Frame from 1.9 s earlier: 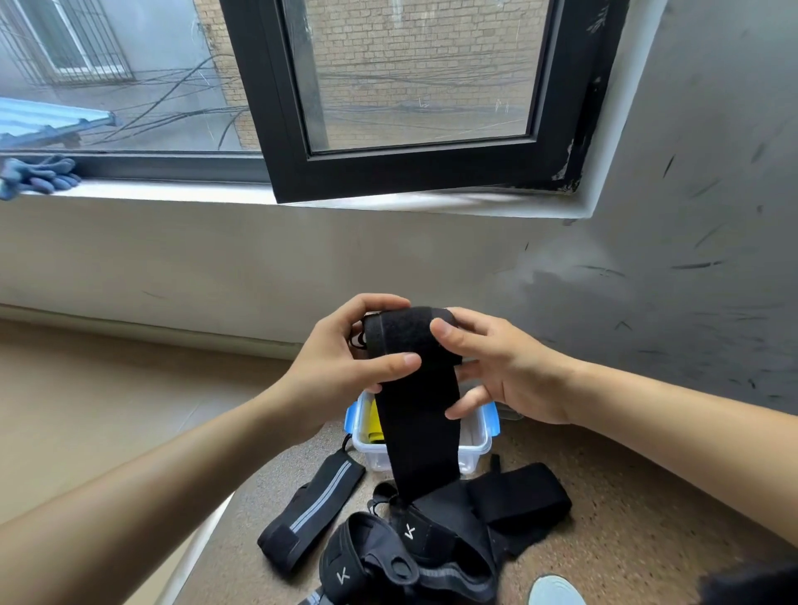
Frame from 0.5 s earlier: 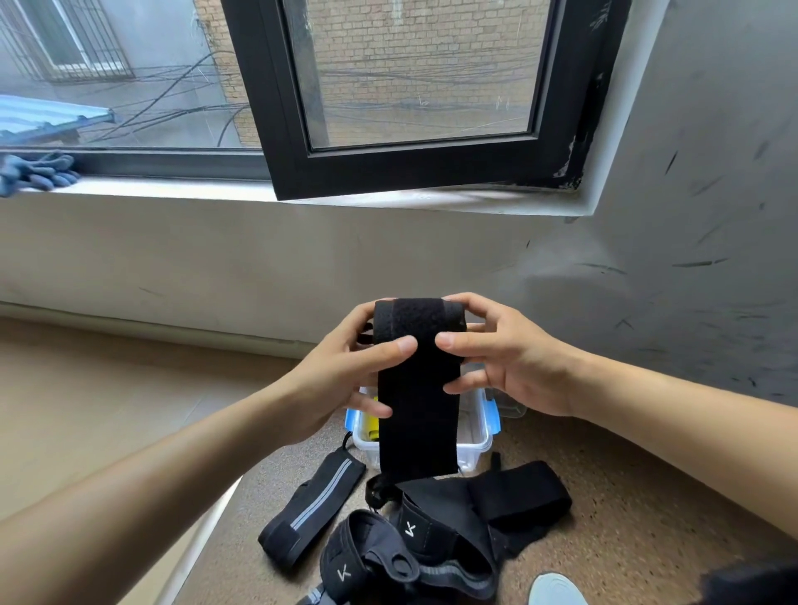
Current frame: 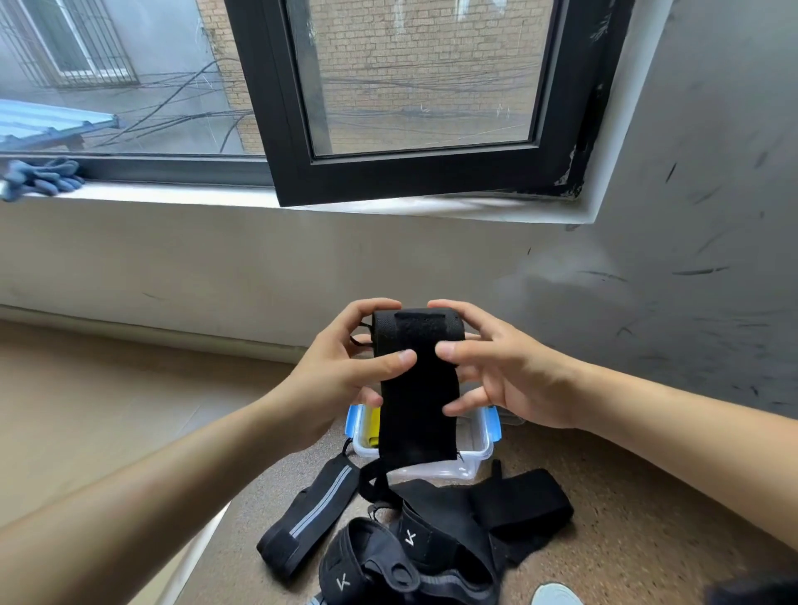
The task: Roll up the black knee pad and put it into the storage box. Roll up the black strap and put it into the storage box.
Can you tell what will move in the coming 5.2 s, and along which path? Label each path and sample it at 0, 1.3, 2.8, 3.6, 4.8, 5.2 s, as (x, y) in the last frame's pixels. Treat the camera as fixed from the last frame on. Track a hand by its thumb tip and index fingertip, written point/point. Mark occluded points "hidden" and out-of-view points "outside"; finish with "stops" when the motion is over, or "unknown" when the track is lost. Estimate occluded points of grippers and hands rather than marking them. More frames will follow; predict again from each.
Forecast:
plain black knee pad wrap: (418, 372) (434, 361) (448, 402) (459, 412) (435, 421) (435, 421)
dark grey knee brace with K logo: (399, 551) (399, 551) (399, 551) (399, 551) (383, 545) (382, 533)
left hand: (410, 360)/(405, 312) (423, 397)/(422, 335) (457, 412)/(432, 402) (465, 444)/(464, 421) (387, 520)/(377, 519) (391, 478)/(397, 464)
right hand: (438, 351)/(421, 312) (441, 349)/(426, 347) (478, 457)/(479, 405) (479, 457)/(480, 406) (483, 517)/(471, 514) (467, 503)/(463, 510)

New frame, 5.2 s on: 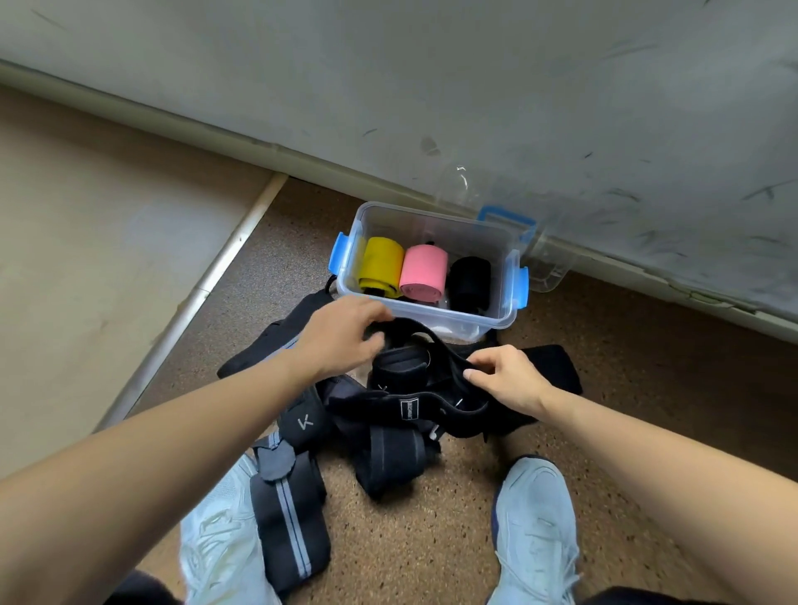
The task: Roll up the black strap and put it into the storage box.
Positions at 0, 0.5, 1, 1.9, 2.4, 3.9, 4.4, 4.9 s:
black strap with white logo label: (443, 405) (437, 404) (430, 387) (430, 357) (449, 353) (554, 213) (629, 350) (572, 411)
dark grey knee brace with K logo: (362, 387) (363, 383) (349, 362) (354, 362) (356, 356) (310, 437) (295, 433) (295, 433)
left hand: (380, 333)/(390, 316) (402, 330)/(393, 337) (371, 298)/(367, 305) (393, 328)/(394, 337) (383, 343)/(377, 332) (396, 378)/(394, 384) (387, 466)/(408, 408) (374, 441)/(395, 426)
right hand: (467, 372)/(461, 379) (455, 389)/(450, 357) (430, 369)/(433, 350) (444, 337)/(429, 320) (429, 312)/(439, 301) (776, 24)/(781, 13) (636, 240)/(626, 237) (555, 315)/(592, 323)

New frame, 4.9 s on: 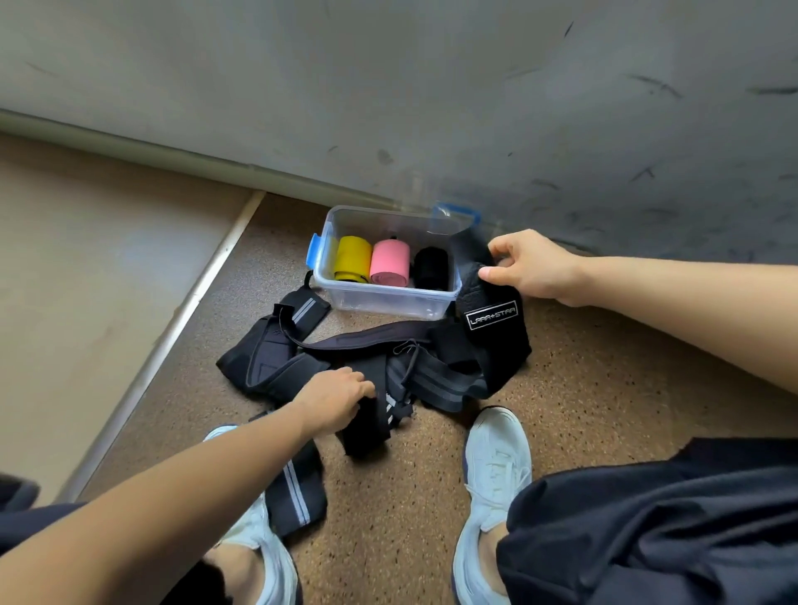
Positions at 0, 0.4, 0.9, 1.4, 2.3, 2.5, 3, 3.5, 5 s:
black strap with white logo label: (499, 343) (507, 350) (522, 341) (514, 354) (511, 342) (511, 351) (504, 349) (499, 275) (447, 237)
black strap with white logo label: (365, 412) (369, 401) (297, 363) (320, 351) (393, 360) (392, 370) (405, 361) (374, 250) (320, 197)
left hand: (355, 401)/(373, 390) (365, 433)/(376, 411) (295, 337)/(286, 324) (380, 375)/(400, 338) (366, 351)/(377, 325) (350, 367)/(347, 352) (378, 375)/(364, 354) (372, 199)/(367, 229) (305, 147)/(291, 136)
right hand: (481, 272)/(505, 273) (491, 283)/(511, 287) (506, 276)/(511, 273) (497, 302)/(508, 300) (483, 278)/(492, 275) (484, 288)/(494, 284) (474, 297)/(487, 309) (461, 189)/(465, 220) (454, 104)/(434, 146)

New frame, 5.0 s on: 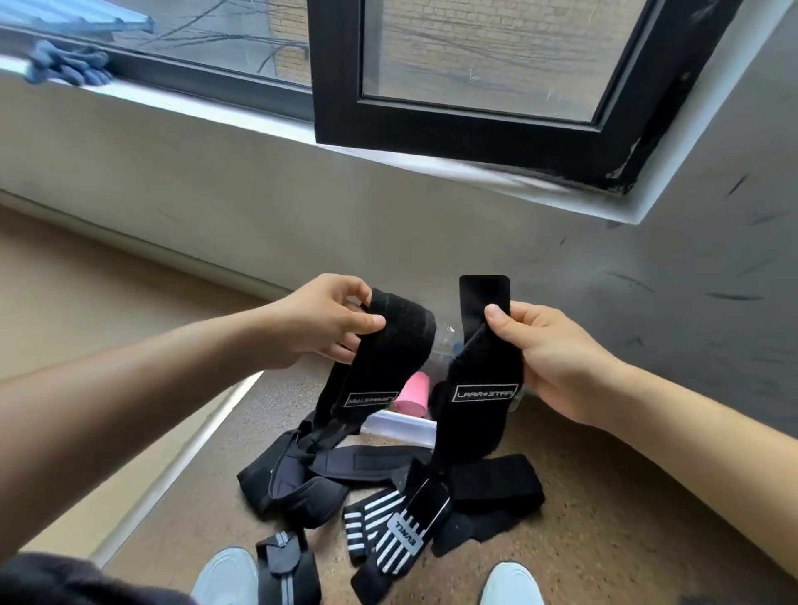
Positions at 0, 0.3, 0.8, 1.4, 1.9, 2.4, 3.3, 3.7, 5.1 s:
black strap with white logo label: (478, 399) (462, 418) (445, 404) (442, 391) (439, 389) (449, 398) (496, 453) (528, 451) (462, 389)
black strap with white logo label: (384, 355) (401, 349) (390, 364) (400, 362) (399, 360) (400, 382) (431, 411) (424, 402) (448, 315)
left hand: (381, 323)/(372, 316) (394, 317)/(384, 317) (417, 318)/(418, 315) (422, 312)/(424, 315) (441, 313)/(421, 302) (437, 314)/(416, 325) (415, 421)/(413, 404) (374, 402)/(372, 401) (440, 376)/(459, 275)
right hand: (487, 310)/(471, 333) (466, 331)/(453, 332) (451, 332)/(447, 332) (450, 329)/(458, 324) (447, 316)/(456, 320) (452, 313)/(460, 329) (463, 389)/(465, 395) (497, 383)/(503, 387) (474, 303)/(453, 318)

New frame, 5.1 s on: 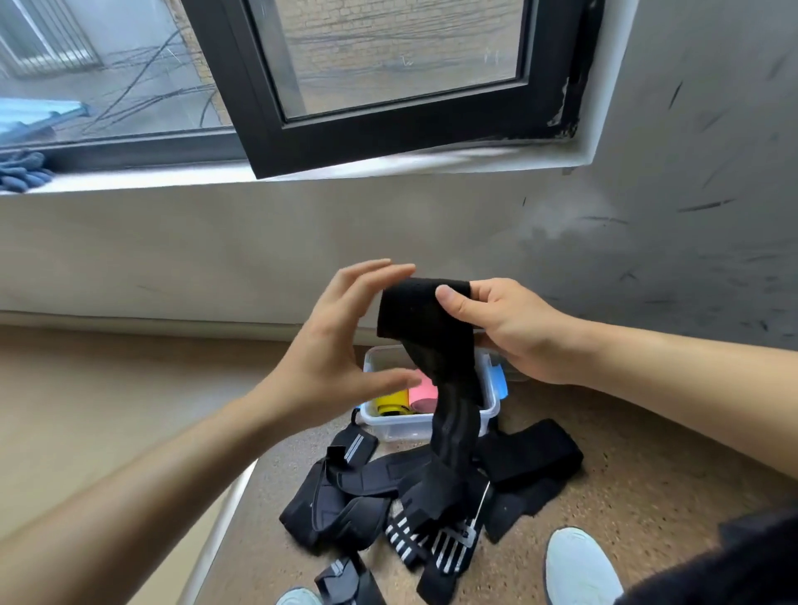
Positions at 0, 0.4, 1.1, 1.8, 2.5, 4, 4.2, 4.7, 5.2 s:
black strap with white logo label: (451, 380) (424, 396) (409, 394) (413, 379) (418, 381) (418, 380) (420, 378) (423, 385) (415, 385)
black strap with white logo label: (418, 312) (411, 339) (402, 325) (411, 302) (415, 307) (410, 310) (414, 304) (422, 305) (407, 306)
left hand: (420, 377)/(411, 272) (416, 349)/(419, 310) (393, 301)/(393, 301) (398, 302)/(406, 293) (407, 314)/(409, 294) (396, 320)/(401, 301) (401, 314)/(402, 291) (399, 299)/(412, 298) (400, 322)/(406, 292)
right hand: (438, 294)/(425, 313) (432, 290)/(405, 334) (427, 341)/(404, 303) (432, 300)/(417, 289) (431, 313)/(427, 288) (427, 305)/(412, 300) (428, 311)/(414, 293) (434, 312)/(417, 294) (428, 298)/(418, 296)

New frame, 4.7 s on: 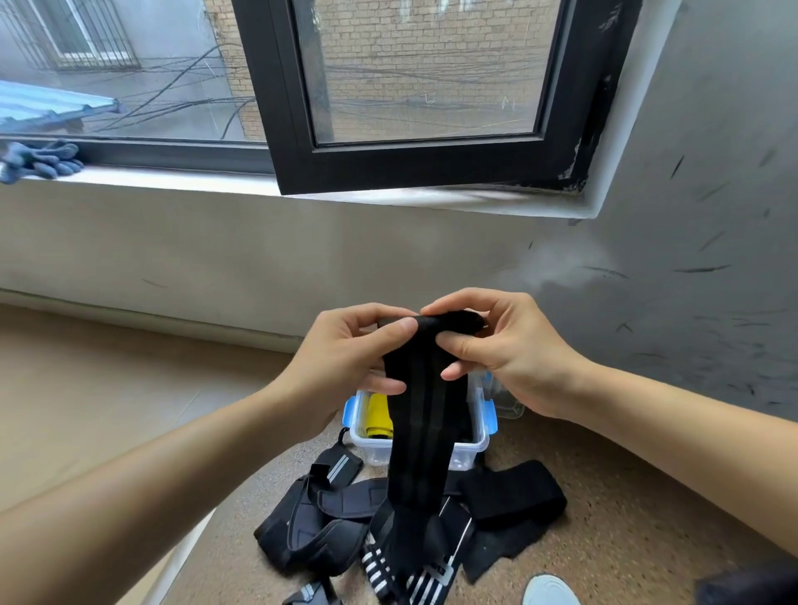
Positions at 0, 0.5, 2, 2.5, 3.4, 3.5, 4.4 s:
black strap with white logo label: (424, 409) (415, 409) (422, 390) (418, 386) (423, 390) (423, 389) (414, 392)
black strap with white logo label: (430, 333) (416, 333) (429, 313) (417, 311) (420, 318) stops
left hand: (410, 325)/(421, 326) (408, 347)/(417, 319) (414, 311)/(420, 306) (413, 322)/(414, 292) (420, 333)/(424, 304) (419, 334)/(422, 303) (416, 333)/(417, 305)
right hand: (441, 341)/(427, 322) (437, 327)/(427, 323) (436, 327)/(434, 300) (432, 300)/(418, 309) (435, 292)/(418, 320) (434, 296)/(421, 318) (430, 300)/(412, 325)

